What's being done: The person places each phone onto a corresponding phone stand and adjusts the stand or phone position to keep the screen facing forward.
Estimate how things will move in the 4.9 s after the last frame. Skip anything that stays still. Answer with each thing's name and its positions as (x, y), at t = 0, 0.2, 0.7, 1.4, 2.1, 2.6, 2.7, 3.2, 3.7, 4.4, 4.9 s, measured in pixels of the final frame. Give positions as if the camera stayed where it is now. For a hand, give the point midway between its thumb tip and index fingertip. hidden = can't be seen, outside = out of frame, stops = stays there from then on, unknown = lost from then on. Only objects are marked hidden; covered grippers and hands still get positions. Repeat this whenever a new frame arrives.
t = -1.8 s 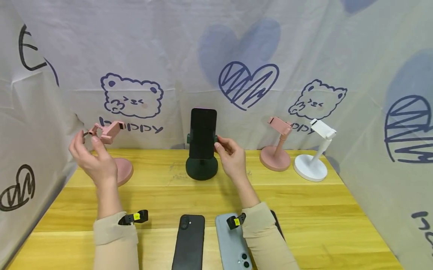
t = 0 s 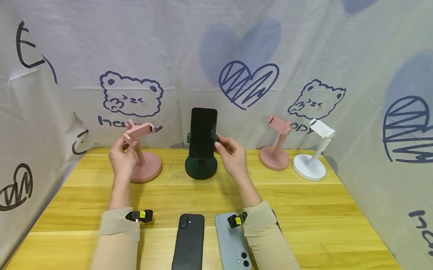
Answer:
pink phone stand: (140, 154) (148, 154) (163, 156) stops
left hand: (137, 138) (147, 139) (163, 141) stops
right hand: (215, 140) (215, 140) (215, 140) (215, 139) (174, 133) (164, 140) (164, 140) (165, 140) (163, 138) (160, 137) (159, 136)

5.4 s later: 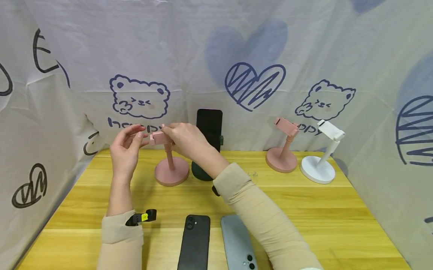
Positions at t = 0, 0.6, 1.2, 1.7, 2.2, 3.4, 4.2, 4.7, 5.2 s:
phone in black case: (195, 244) (195, 244) (195, 244) (195, 244) (195, 244) (195, 246) (195, 244) (201, 241) (205, 239)
left hand: (145, 130) (155, 136) stops
right hand: (166, 137) (167, 137) (173, 137) (183, 172) (189, 210) (190, 229) (191, 228) (195, 217) (201, 209)

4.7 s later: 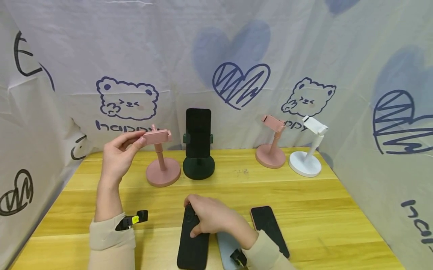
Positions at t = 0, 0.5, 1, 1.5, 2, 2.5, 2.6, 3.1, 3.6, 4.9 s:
pink phone stand: (160, 157) (161, 158) (161, 158) (160, 157) (167, 151) stops
phone in black case: (194, 238) (197, 235) (194, 211) (193, 178) (199, 162) (207, 158) (208, 156) (209, 152) (213, 148) (229, 164)
left hand: (147, 136) (147, 136) (147, 135) (149, 134) (164, 133) (193, 152) (195, 155) (197, 156) (201, 155) (217, 171)
right hand: (187, 215) (193, 207) (198, 186) (209, 158) (217, 149) (227, 146) (228, 146) (231, 141) (226, 141) (237, 152)

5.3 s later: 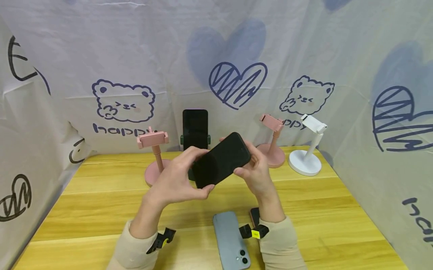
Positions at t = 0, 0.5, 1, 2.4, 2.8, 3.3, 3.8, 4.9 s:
phone in black case: (221, 161) (213, 147) (218, 146) (210, 150) (200, 135) (181, 113) (162, 104) (156, 114)
left hand: (211, 168) (203, 153) (207, 153) (194, 154) (156, 135) (137, 135) (143, 139) (143, 140)
right hand: (232, 152) (219, 150) (221, 150) (216, 153) (206, 140) (186, 118) (169, 109) (165, 117)

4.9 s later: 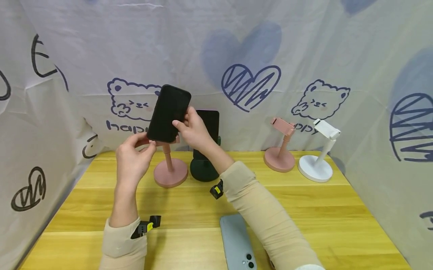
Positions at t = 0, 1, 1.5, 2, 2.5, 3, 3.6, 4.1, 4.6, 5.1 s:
phone in black case: (168, 114) (168, 114) (166, 115) (162, 116) (160, 117) (160, 117) (159, 120) stops
right hand: (176, 117) (176, 117) (174, 117) (170, 116) (174, 97) (173, 99) (171, 101) stops

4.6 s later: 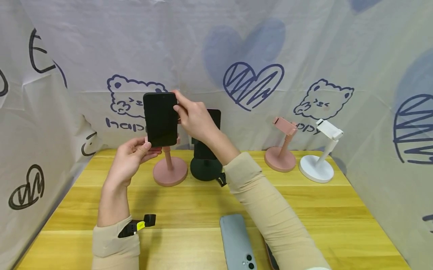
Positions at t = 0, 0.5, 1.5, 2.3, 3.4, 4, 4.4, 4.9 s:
phone in black case: (161, 120) (161, 120) (161, 121) (162, 125) (162, 135) stops
right hand: (175, 101) (174, 101) (174, 102) (174, 107) (173, 118) (173, 117) (179, 120) (232, 121)

